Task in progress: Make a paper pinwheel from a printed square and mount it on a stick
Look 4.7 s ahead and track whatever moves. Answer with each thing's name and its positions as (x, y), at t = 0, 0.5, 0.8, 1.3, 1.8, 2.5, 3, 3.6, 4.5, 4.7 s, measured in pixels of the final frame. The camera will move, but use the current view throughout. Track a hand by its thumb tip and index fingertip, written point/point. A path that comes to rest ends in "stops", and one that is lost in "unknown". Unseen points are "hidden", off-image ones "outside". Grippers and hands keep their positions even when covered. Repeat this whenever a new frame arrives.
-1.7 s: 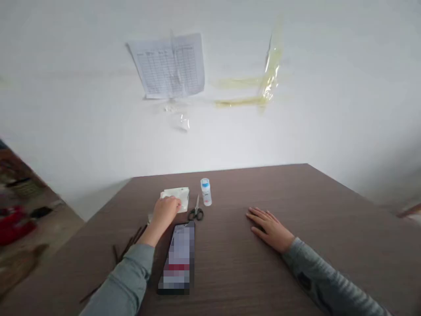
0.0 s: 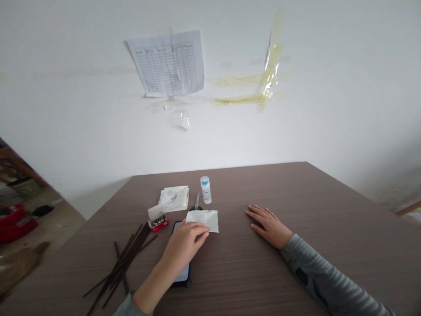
printed paper square: (203, 220) (224, 232) (226, 232) (225, 232) (226, 233) (228, 237) (231, 236) stops
left hand: (203, 231)/(211, 234) (223, 244)/(231, 246) (223, 243)/(225, 226) (224, 246)/(227, 227) (225, 247)/(219, 224) (218, 244)/(227, 228) (227, 250)/(223, 225) (225, 251)/(216, 223) (228, 252)/(226, 227) (230, 254)/(224, 227)
right hand: (248, 226)/(241, 214) (248, 224)/(240, 213) (245, 219)/(234, 207) (235, 242)/(220, 225) (236, 243)/(231, 217) (231, 247)/(217, 228) (234, 247)/(225, 221) (242, 236)/(236, 211) (240, 242)/(235, 216) (239, 244)/(236, 215)

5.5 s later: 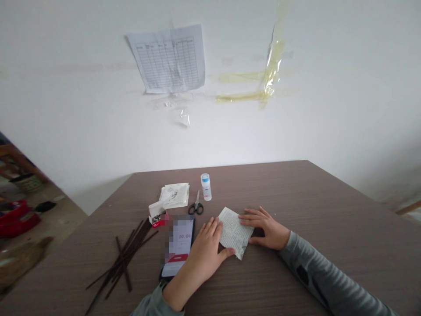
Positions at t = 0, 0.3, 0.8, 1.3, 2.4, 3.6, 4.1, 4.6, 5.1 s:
left hand: (232, 249)/(226, 226) (227, 245)/(225, 227) (222, 234)/(224, 232) (216, 231)/(220, 234) (217, 232)/(219, 239) (219, 235)/(231, 224) (224, 236)/(232, 226) (222, 235)/(229, 226) (223, 236)/(229, 225)
right hand: (246, 244)/(235, 226) (247, 241)/(236, 227) (242, 229)/(242, 234) (241, 221)/(244, 232) (244, 223)/(247, 234) (245, 225)/(234, 224) (239, 229)/(234, 225) (240, 229)/(232, 223) (240, 229)/(234, 221)

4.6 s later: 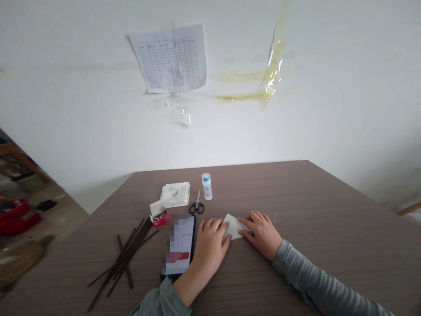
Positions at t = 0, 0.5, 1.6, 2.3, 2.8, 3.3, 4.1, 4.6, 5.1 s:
left hand: (224, 234)/(230, 225) (224, 235)/(230, 224) (226, 236)/(232, 226) (225, 234)/(231, 224) (232, 234)/(232, 226) (217, 239)/(227, 228) (201, 244)/(215, 225) (228, 234)/(233, 222) (229, 235)/(232, 223)
right hand: (241, 228)/(233, 222) (241, 228)/(235, 220) (254, 227)/(252, 212) (262, 229)/(244, 222) (243, 232)/(236, 224) (243, 232)/(231, 221) stops

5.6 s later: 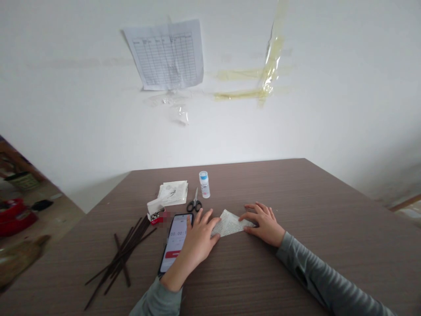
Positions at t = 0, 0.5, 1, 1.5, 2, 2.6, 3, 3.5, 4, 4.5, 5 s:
printed paper square: (229, 225) (229, 223) (230, 220) (231, 208) (230, 207) (230, 208) (230, 208) (229, 209) (230, 209) (230, 212) (231, 212)
left hand: (212, 235)/(220, 220) (203, 237)/(220, 226) (201, 234)/(218, 221) (222, 214)/(225, 209) (224, 214)/(223, 208) (220, 215)/(222, 209) (213, 216)/(220, 208) (205, 216)/(216, 203) (210, 217)/(220, 211) (225, 218)/(225, 212) (228, 219)/(224, 211)
right hand: (244, 229)/(237, 222) (258, 227)/(241, 221) (257, 226)/(241, 217) (243, 213)/(238, 207) (231, 214)/(238, 207) (239, 213)/(236, 204) (243, 213)/(237, 205) (249, 213)/(238, 205) (240, 209)/(237, 204) (234, 218)/(234, 209) (232, 220)/(234, 208)

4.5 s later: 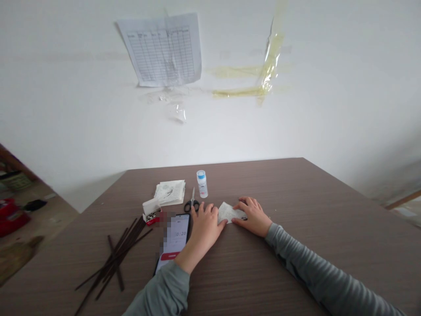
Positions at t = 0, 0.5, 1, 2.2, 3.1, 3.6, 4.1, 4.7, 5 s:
printed paper square: (227, 213) (228, 213) (228, 213) (227, 216) (227, 214) (228, 213) (228, 216) (232, 226) (231, 224)
left hand: (222, 220)/(222, 213) (225, 221)/(221, 212) (225, 222)/(222, 210) (203, 225)/(209, 213) (206, 224)/(213, 214) (206, 224)/(216, 211) (212, 217)/(215, 219) (215, 231)/(217, 217) (214, 226)/(218, 207)
right hand: (231, 220)/(231, 210) (229, 221)/(231, 209) (232, 222)/(229, 208) (250, 222)/(241, 209) unknown

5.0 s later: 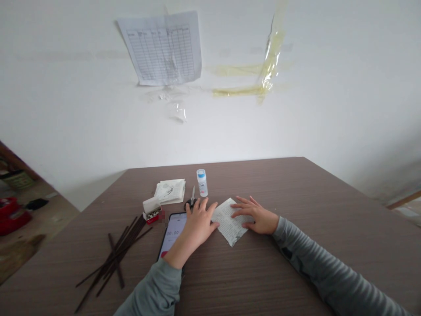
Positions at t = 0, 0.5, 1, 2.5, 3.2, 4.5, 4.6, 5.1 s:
printed paper square: (230, 221) (231, 217) (231, 220) (229, 213) (227, 210) (228, 213) stops
left hand: (214, 223)/(217, 205) (218, 223)/(221, 213) (218, 224)/(227, 215) (225, 224)/(225, 220) (215, 216)/(217, 225) (217, 219)/(222, 216) (217, 219)/(222, 216) (223, 219)/(231, 211)
right hand: (244, 229)/(229, 221) (239, 217)/(233, 218) (240, 220)/(233, 220) (235, 219)/(239, 223) (236, 212)/(240, 220) (238, 212)/(235, 213) stops

